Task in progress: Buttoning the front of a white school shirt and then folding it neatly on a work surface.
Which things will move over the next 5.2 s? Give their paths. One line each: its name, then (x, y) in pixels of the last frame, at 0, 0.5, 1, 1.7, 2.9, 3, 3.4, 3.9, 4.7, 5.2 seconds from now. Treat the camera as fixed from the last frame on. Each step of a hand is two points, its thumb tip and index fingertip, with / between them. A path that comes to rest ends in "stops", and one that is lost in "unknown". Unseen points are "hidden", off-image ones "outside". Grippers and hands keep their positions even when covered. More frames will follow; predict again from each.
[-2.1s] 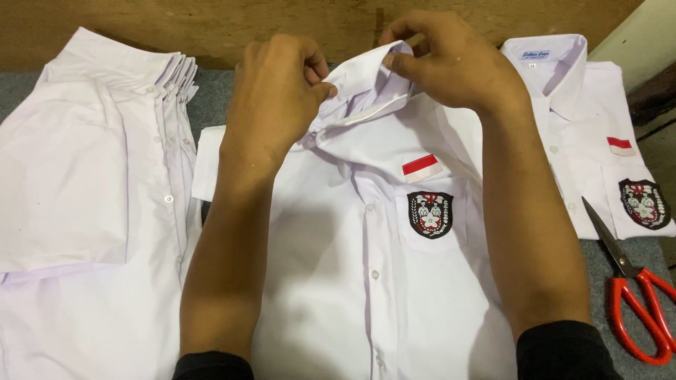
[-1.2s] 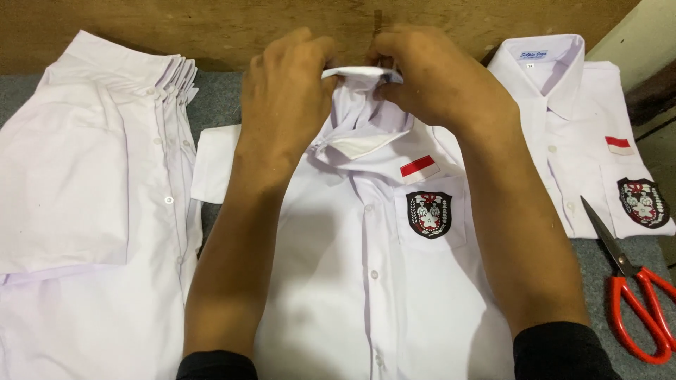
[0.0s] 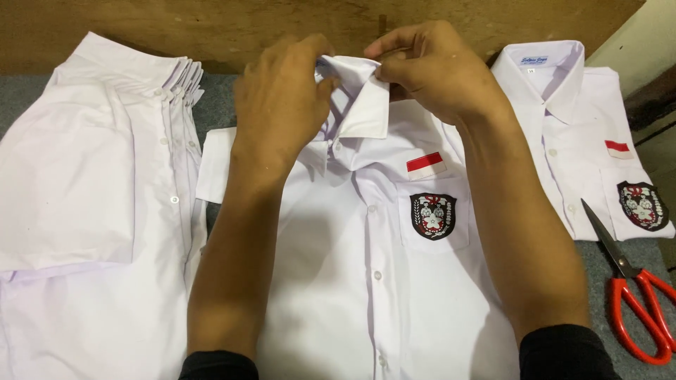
left hand: (318, 81)/(327, 61) (320, 57)/(314, 72) (307, 49)/(283, 81) (327, 73)/(330, 64) (305, 77)/(322, 70) (323, 76)/(328, 79) (318, 94)/(316, 95) (340, 88)/(330, 87) (305, 105)/(334, 101) (309, 97)/(329, 97)
right hand: (376, 75)/(363, 67) (380, 64)/(379, 65) (392, 47)/(393, 42) (366, 78)/(363, 54) (392, 113)/(401, 114) (363, 98)/(386, 100) (386, 62)/(409, 78) (376, 72)/(375, 73) (376, 74)/(396, 75) (380, 85)/(393, 65)

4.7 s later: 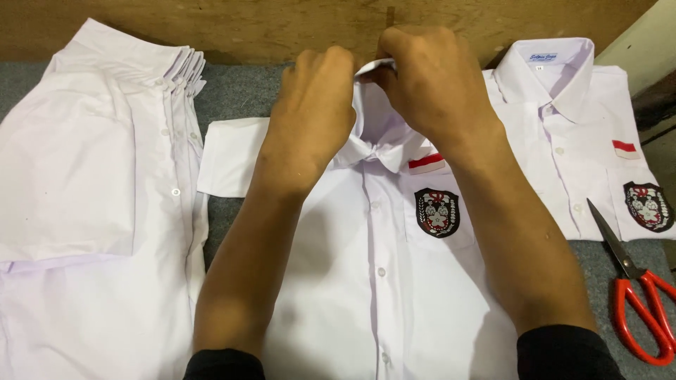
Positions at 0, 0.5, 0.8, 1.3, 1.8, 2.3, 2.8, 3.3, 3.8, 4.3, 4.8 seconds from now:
left hand: (311, 99)/(340, 96) (315, 91)/(335, 92) (306, 78)/(325, 83) (313, 70)/(341, 20) (358, 96)/(360, 98) (366, 86)/(362, 99) (359, 81)/(362, 95) (346, 66)/(353, 74) (353, 54)/(349, 58) (325, 85)/(329, 85) (362, 81)/(366, 88)
right hand: (383, 69)/(403, 70) (387, 81)/(401, 60) (429, 68)/(421, 69) (436, 55)/(418, 61) (439, 38)/(437, 36) (375, 107)/(378, 107) (368, 107)/(378, 106) (376, 107)/(411, 124) (410, 70)/(422, 55) (418, 84)/(426, 90) (400, 81)/(413, 104)

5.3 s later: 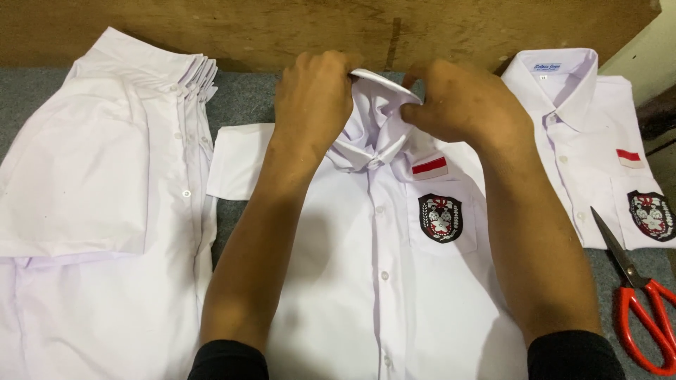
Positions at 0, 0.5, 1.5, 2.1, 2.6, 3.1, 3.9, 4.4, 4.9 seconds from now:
left hand: (326, 89)/(340, 95) (323, 94)/(343, 85) (358, 68)/(359, 51) (362, 66)/(358, 50) (355, 54)/(353, 52) (327, 80)/(318, 88) (356, 76)/(338, 96) (346, 75)/(339, 82) (368, 78)/(355, 93)
right hand: (408, 113)/(406, 97) (400, 113)/(413, 101) (357, 90)/(383, 118) (364, 68)/(396, 108) (355, 102)/(401, 115) (351, 125)/(369, 138) (386, 101)/(387, 70) (399, 94)/(430, 118) (393, 96)/(412, 113)

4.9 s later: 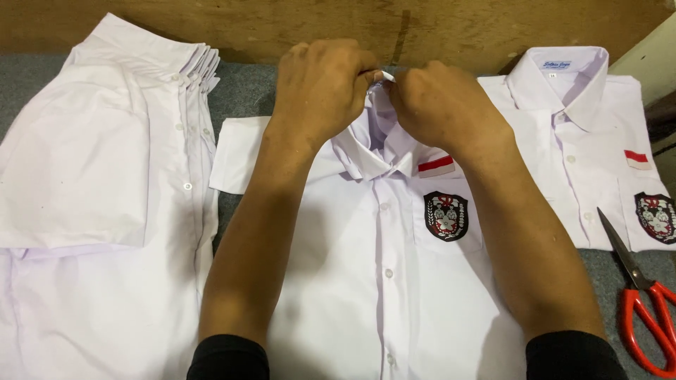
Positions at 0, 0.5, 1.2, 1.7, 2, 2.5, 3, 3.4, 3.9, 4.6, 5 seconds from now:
white short-sleeved school shirt: (384, 220) (385, 220) (384, 220) (385, 220) (385, 220) (384, 220) (386, 221) (386, 220) (383, 220) (384, 206) (384, 208)
left hand: (377, 70)/(363, 84) (372, 80)/(352, 96) (378, 81)/(378, 95) (383, 77)/(380, 86) (387, 86)/(387, 79) (392, 85)/(392, 72) (392, 98)/(394, 109) (372, 95)/(380, 80) (313, 87)/(334, 69) (263, 72)/(259, 74) (280, 74)/(281, 66)
right hand: (402, 89)/(421, 107) (416, 115)/(423, 114) (400, 108)/(417, 103) (410, 95)/(429, 109) (408, 90)/(423, 100) (437, 122)/(449, 153) (397, 115)/(429, 136) (433, 112)/(440, 135) (437, 94)/(428, 101) (503, 86)/(504, 87) (501, 68)/(489, 75)

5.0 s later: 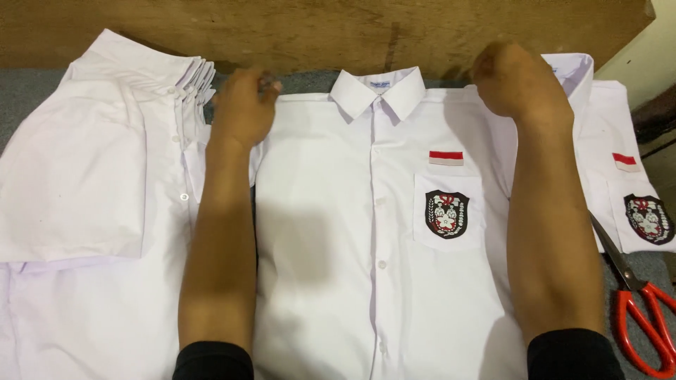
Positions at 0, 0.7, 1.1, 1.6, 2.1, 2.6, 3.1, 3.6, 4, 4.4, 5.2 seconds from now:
left hand: (275, 85)/(275, 78) (357, 86)/(348, 71) (336, 98)/(341, 92) (330, 99)/(355, 84) (383, 116)/(378, 117) (382, 127)/(386, 114) (374, 116)/(383, 120) (379, 112)/(370, 122) (384, 110)/(370, 104) (378, 110)/(364, 106) (342, 88)/(332, 84)
right hand: (490, 76)/(479, 82) (400, 75)/(401, 89) (418, 95)/(421, 91) (438, 93)/(425, 87) (434, 76)/(424, 75) (406, 62)/(414, 65) (412, 54)/(425, 75) (413, 37)/(428, 69) (409, 53)/(411, 54) (408, 111)/(397, 115) (409, 119)/(404, 123)

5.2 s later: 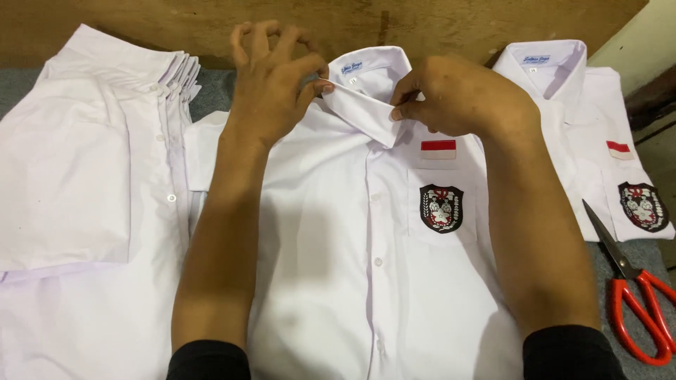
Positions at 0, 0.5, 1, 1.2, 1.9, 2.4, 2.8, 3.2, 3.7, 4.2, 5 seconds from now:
left hand: (332, 81)/(322, 78) (346, 91)/(340, 89) (343, 85)/(344, 75) (325, 77)/(322, 82) (266, 72)/(265, 77) (270, 87)/(269, 86) (294, 68)/(286, 52) (346, 100)/(325, 47) (340, 78)/(333, 58) (337, 86)/(343, 81) (309, 90)/(324, 84)
right hand: (402, 112)/(396, 117) (385, 109)/(385, 116) (379, 73)/(385, 69) (407, 32)/(400, 42) (442, 93)/(446, 94) (464, 83)/(459, 85) (433, 57)/(433, 59) (423, 86)/(408, 56) (413, 69)/(411, 73) (415, 74)/(409, 69) (421, 85)/(408, 72)

